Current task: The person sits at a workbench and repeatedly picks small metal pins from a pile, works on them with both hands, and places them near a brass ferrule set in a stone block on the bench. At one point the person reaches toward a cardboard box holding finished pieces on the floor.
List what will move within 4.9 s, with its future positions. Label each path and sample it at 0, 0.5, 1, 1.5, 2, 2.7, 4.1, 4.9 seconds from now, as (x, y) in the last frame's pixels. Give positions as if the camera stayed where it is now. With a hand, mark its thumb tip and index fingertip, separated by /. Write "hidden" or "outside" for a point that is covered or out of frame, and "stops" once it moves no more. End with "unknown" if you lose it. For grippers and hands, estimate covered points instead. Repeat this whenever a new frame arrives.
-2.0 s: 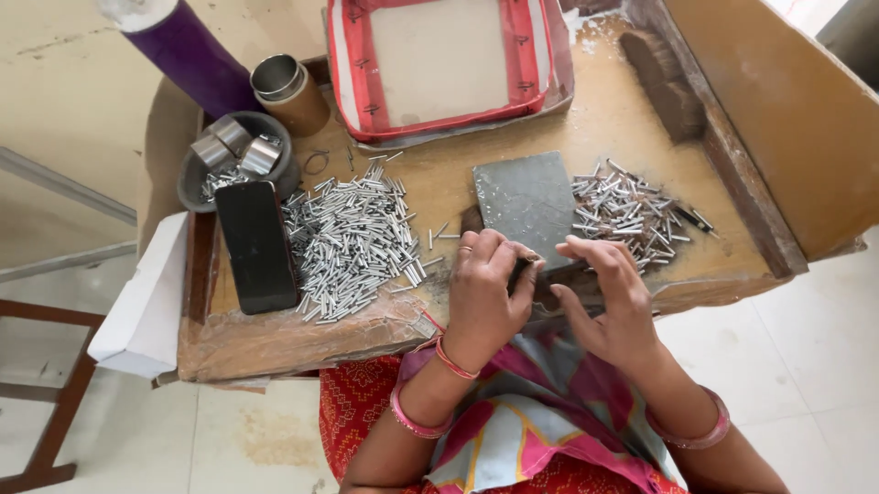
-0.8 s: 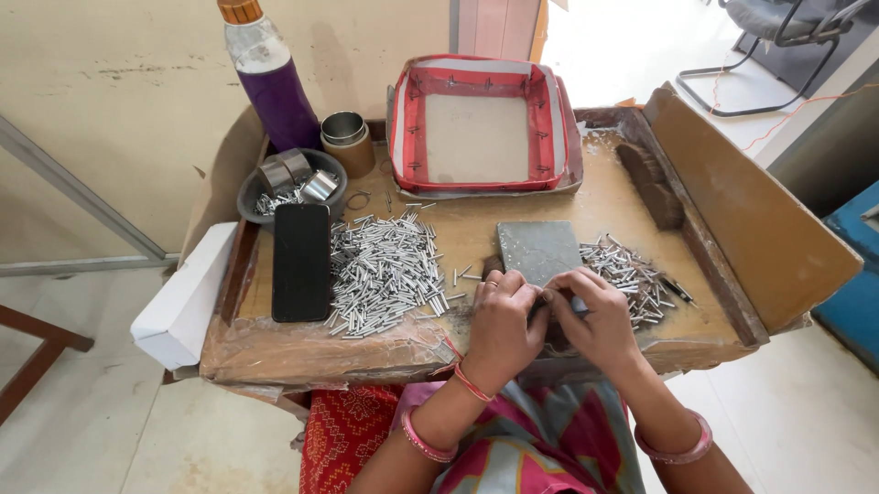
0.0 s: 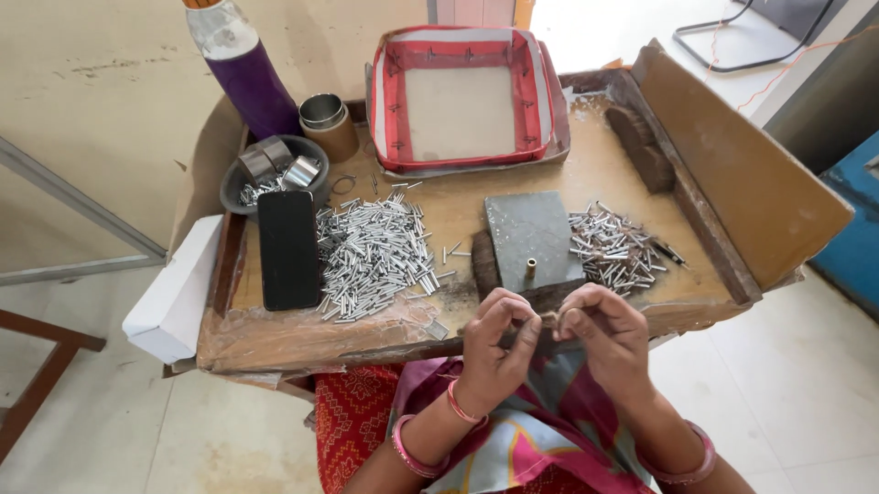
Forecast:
small silver pin: (460, 252) (460, 252) (494, 273) (536, 299) (552, 315) (577, 338) (587, 349) (593, 348)
thin copper wire: (548, 317) (541, 336) (549, 334) (552, 324) (571, 333) (590, 343) (596, 352) (599, 350)
left hand: (537, 319)/(532, 317) (537, 342)/(535, 343) (456, 274)/(459, 266) (524, 313)/(536, 300) (563, 342)/(571, 326) (566, 347)/(575, 342) (590, 354)/(571, 346) (596, 353)/(582, 347)
right hand: (573, 313)/(569, 313) (554, 350)/(550, 334) (571, 323)/(571, 318) (568, 321)/(570, 313) (580, 331)/(573, 333) (610, 357)/(603, 347) stops

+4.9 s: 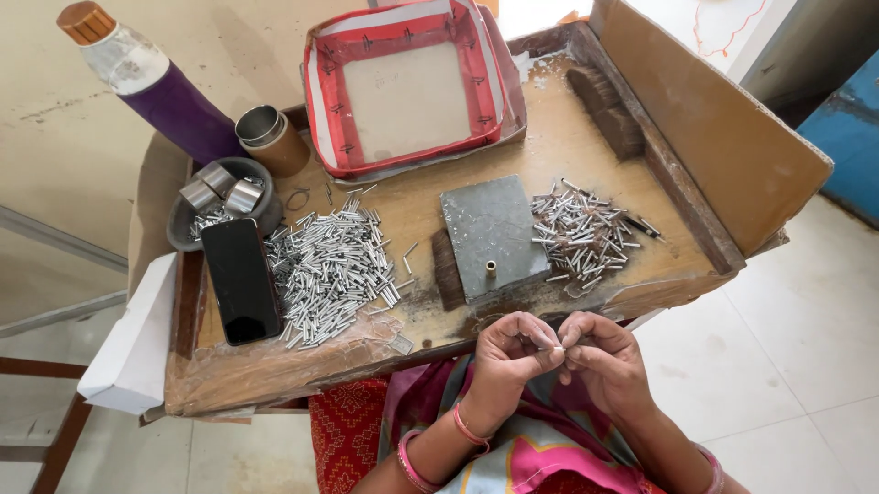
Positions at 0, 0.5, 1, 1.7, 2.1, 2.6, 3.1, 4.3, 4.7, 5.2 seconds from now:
small silver pin: (556, 349) (556, 346) (555, 351) (556, 355) (557, 342) (556, 339) (554, 346) (539, 351) (528, 350) (531, 354)
thin copper wire: (564, 349) (564, 346) (563, 351) (563, 354) (565, 341) hidden hidden (545, 352) (533, 349) (535, 354)
left hand: (558, 354)/(543, 349) (559, 351)/(545, 346) (563, 353)/(549, 346) (569, 352)/(549, 348) (559, 343)/(546, 334) (546, 344)/(549, 331) (539, 355)/(546, 329) (532, 359)/(521, 352) (525, 359)/(507, 355) (532, 367)/(517, 359)
right hand: (577, 349)/(572, 341) (573, 349)/(568, 342) (568, 355)/(566, 346) (575, 362)/(565, 354) (576, 349)/(573, 340) (569, 344)/(560, 339) (564, 354)/(547, 342) (563, 355)/(557, 347) (551, 360)/(538, 351) (552, 364)/(541, 353)

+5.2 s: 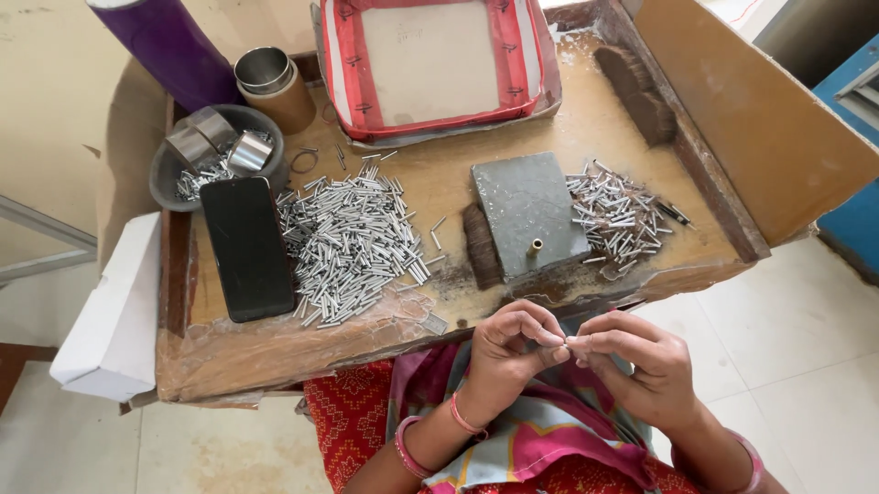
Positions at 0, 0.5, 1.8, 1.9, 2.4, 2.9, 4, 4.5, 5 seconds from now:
small silver pin: (567, 342) (567, 332) hidden hidden (557, 337) (562, 333) (583, 343) (579, 338) (589, 343)
thin copper wire: (571, 342) (574, 341) hidden hidden hidden hidden (593, 343) (588, 338) (593, 344)
left hand: (568, 355)/(554, 347) (551, 339)/(558, 336) (563, 357)/(576, 324) (560, 354)/(574, 324) (553, 344)/(569, 314) (555, 336)/(562, 319) (581, 348)/(571, 341) (574, 344)/(563, 338) (585, 343)/(577, 332)
right hand: (586, 352)/(578, 341) (591, 352)/(584, 344) (576, 349)/(564, 337) (574, 347)/(562, 336) (572, 348)/(560, 341) (566, 349)/(553, 344) (609, 346)/(606, 341) (602, 345)/(597, 338) (598, 344)/(596, 336)

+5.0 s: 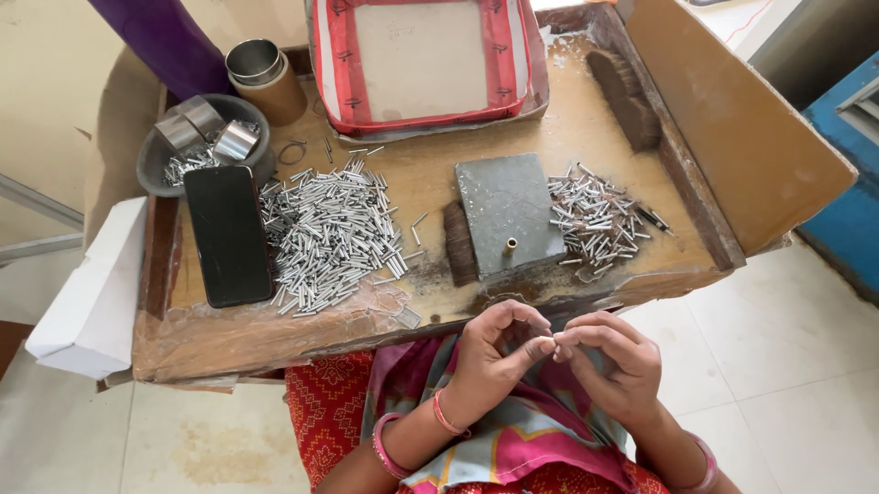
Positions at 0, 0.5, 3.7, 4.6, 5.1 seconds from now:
right hand: (564, 345)/(562, 336) (570, 348)/(570, 327) (607, 234)/(605, 228) (542, 332)/(533, 318) (585, 248)/(587, 244)

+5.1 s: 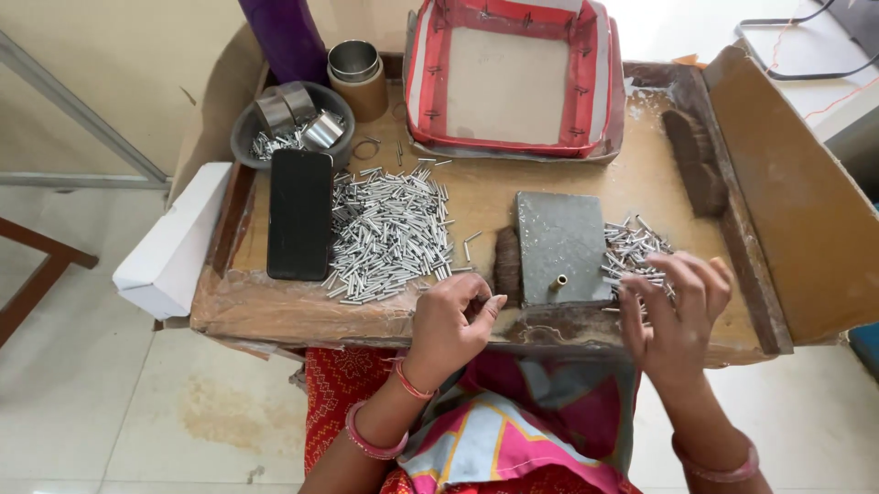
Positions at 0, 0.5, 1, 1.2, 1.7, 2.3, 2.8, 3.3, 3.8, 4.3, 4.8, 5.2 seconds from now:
left hand: (502, 299)/(483, 303) (497, 302)/(477, 306) (499, 310)/(480, 313) (503, 315)/(485, 315) (501, 300)/(481, 303) (515, 248)/(515, 225) (513, 225)/(521, 219) (487, 219)/(518, 218) (498, 290)/(506, 270) (504, 291)/(501, 282) (481, 286)/(490, 262) (488, 294)/(493, 283)
right hand: (625, 292)/(628, 288) (779, 404)/(772, 383) unknown

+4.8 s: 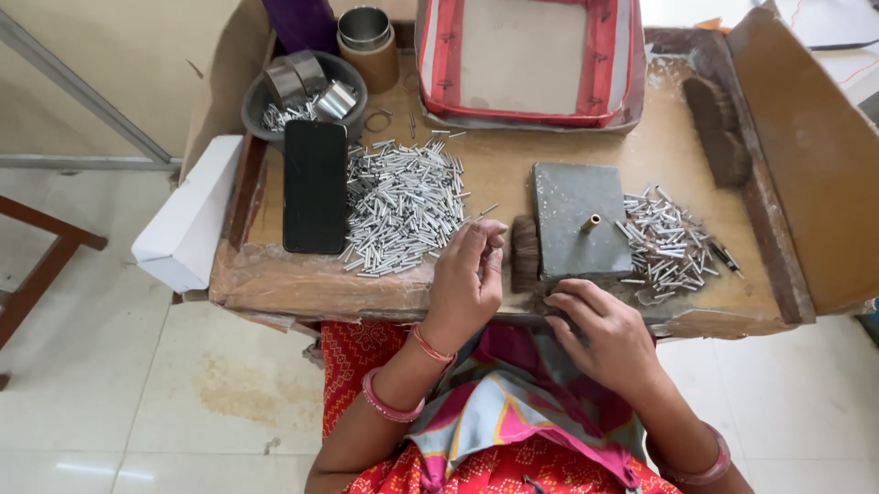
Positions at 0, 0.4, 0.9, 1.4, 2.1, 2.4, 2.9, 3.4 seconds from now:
small silver pin: hidden hidden (494, 230) (494, 230) (547, 279) (576, 305) (590, 320) (593, 325)
thin copper wire: hidden (548, 309) (563, 320) (565, 303) (575, 304) (570, 304) (580, 309) (599, 325)
left hand: (491, 253)/(499, 227) (498, 259)/(503, 248) (545, 330)/(559, 319) (556, 320)/(552, 321) (513, 265)/(516, 253) (559, 300)/(571, 292) (573, 336)/(584, 316) (577, 335)/(588, 331)
right hand: (552, 321)/(551, 301) (553, 319)/(553, 314) (567, 328)/(560, 324) (570, 330)/(572, 317) (575, 308)/(582, 302) (582, 307)/(576, 304) (595, 318)/(584, 314) (615, 338)/(610, 328)

